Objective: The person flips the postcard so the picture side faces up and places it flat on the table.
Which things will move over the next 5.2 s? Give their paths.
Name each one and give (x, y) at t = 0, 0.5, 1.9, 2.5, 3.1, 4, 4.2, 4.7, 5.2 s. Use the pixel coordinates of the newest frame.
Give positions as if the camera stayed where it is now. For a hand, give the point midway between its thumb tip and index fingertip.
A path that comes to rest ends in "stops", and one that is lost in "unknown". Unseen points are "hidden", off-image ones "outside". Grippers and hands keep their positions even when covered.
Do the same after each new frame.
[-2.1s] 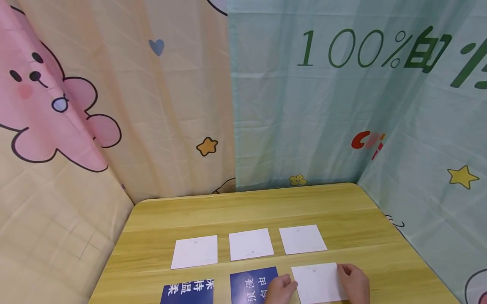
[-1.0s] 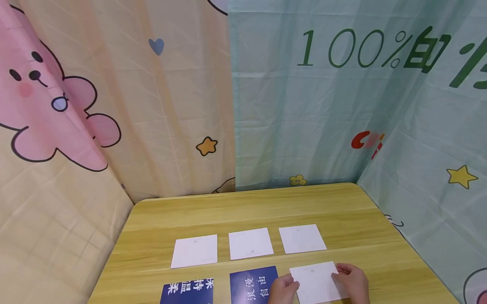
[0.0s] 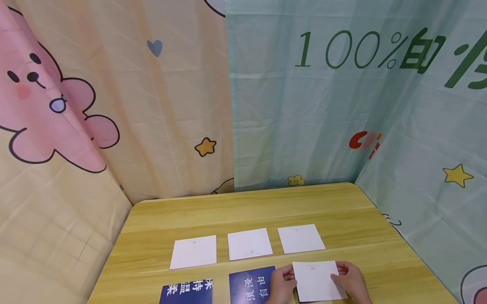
blue and white postcard: (318, 281) (318, 281) (318, 276) (317, 272) (317, 275) (320, 280) (322, 283) (324, 290) (321, 289)
left hand: (295, 277) (294, 277) (293, 268) (294, 268) (296, 273) (299, 285) (300, 290) (303, 300) (300, 301)
right hand: (334, 273) (334, 273) (338, 262) (342, 256) (345, 260) (348, 270) (349, 274) (350, 284) (347, 287)

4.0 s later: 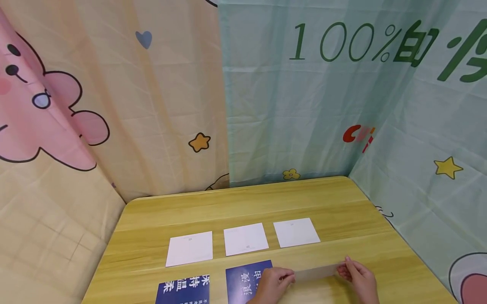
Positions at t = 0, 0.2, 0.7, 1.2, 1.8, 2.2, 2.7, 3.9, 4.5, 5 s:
blue and white postcard: (316, 273) (317, 276) (320, 283) (317, 282) (316, 278) (315, 276) stops
left hand: (295, 279) (297, 283) (299, 293) (297, 294) (298, 288) (298, 286) (298, 284) (297, 283) (298, 283) (295, 287)
right hand: (343, 262) (343, 266) (345, 275) (341, 279) (336, 277) stops

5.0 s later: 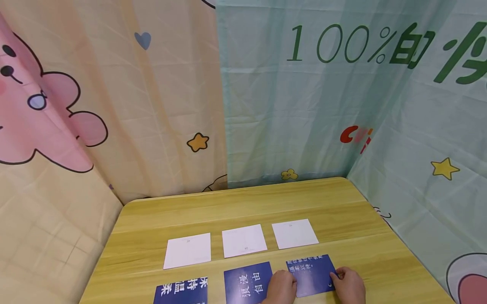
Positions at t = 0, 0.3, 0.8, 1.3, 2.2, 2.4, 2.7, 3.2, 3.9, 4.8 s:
left hand: (294, 289) (295, 287) (282, 275) (245, 262) (186, 242) (173, 244) (162, 251) stops
right hand: (334, 277) (334, 277) (319, 265) (287, 253) (234, 241) (225, 244) (213, 244) (210, 251) stops

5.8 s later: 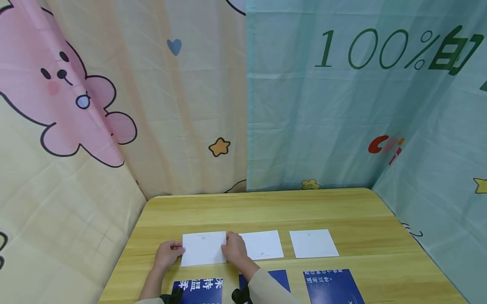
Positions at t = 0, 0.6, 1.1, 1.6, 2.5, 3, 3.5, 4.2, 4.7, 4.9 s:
left hand: (179, 250) (177, 247) (177, 244) (176, 243) (174, 241) (175, 244) (175, 247) (176, 250) stops
right hand: (223, 247) (222, 246) (222, 242) (221, 238) (223, 235) (223, 238) (223, 241) (223, 245) (221, 250) (220, 251)

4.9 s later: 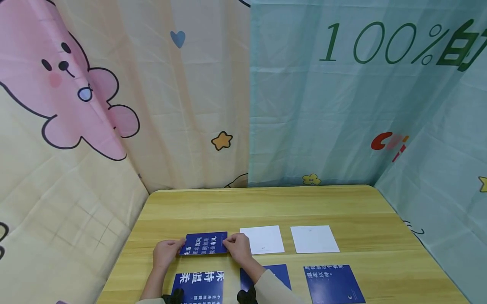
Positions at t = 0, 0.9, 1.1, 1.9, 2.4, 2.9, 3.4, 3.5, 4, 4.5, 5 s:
left hand: (180, 245) (181, 247) (181, 248) (181, 248) (182, 249) (182, 249) (183, 249) (182, 249) (178, 246) (184, 239) (218, 234)
right hand: (221, 245) (220, 246) (220, 247) (223, 248) (222, 247) (223, 248) (222, 248) (222, 248) (225, 245) (243, 244) (260, 241)

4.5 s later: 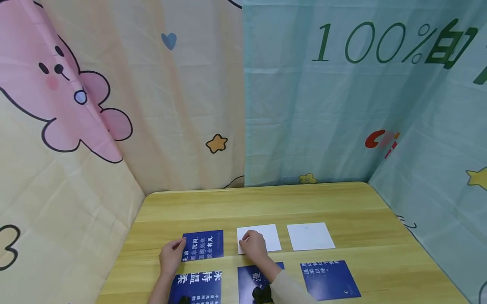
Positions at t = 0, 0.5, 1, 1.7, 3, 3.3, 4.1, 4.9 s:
left hand: (182, 241) (216, 234) (225, 237) (231, 239) (236, 242) stops
right hand: (241, 243) (257, 240) (277, 235) (278, 236) (274, 236) stops

